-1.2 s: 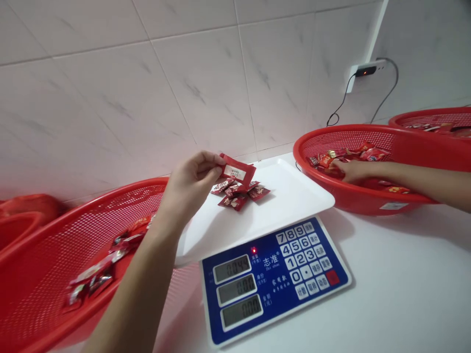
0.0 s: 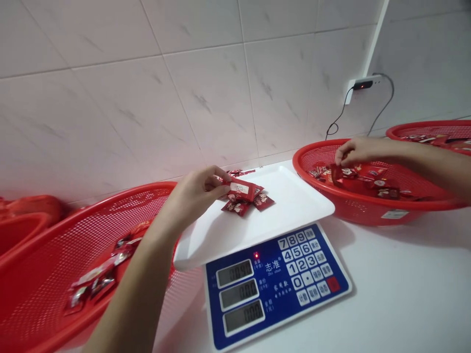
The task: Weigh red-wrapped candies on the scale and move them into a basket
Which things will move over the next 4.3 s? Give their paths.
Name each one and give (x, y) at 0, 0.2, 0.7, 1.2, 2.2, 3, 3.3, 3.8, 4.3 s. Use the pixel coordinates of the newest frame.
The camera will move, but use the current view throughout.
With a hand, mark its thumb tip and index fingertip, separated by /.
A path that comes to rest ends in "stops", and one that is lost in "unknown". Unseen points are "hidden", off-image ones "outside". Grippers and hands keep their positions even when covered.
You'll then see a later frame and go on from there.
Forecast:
red candy packet with white label: (241, 189) (240, 191) (237, 194) (233, 197) stops
dark red candy packet with gold print: (336, 174) (333, 157) (255, 146) (234, 153) (243, 172) (247, 178) (248, 179) (247, 179) (248, 183)
orange-red candy packet: hidden (358, 156) (288, 149) (291, 173) (289, 189) (293, 190) (293, 190) (293, 190) (299, 181)
left hand: (231, 187)/(230, 185) (231, 189)/(227, 190) (252, 154)/(250, 158) (236, 163)/(218, 143) (238, 177)/(234, 176) (246, 174)/(242, 177) (245, 175)/(242, 177) (244, 176)/(242, 178) (241, 178)/(241, 183)
right hand: (343, 167)/(340, 169) (336, 148)/(334, 152) (268, 138)/(270, 136) (255, 160)/(256, 154) (252, 178)/(256, 180) (250, 184)/(262, 182) (251, 184)/(263, 183) (249, 186)/(262, 183) (265, 163)/(265, 163)

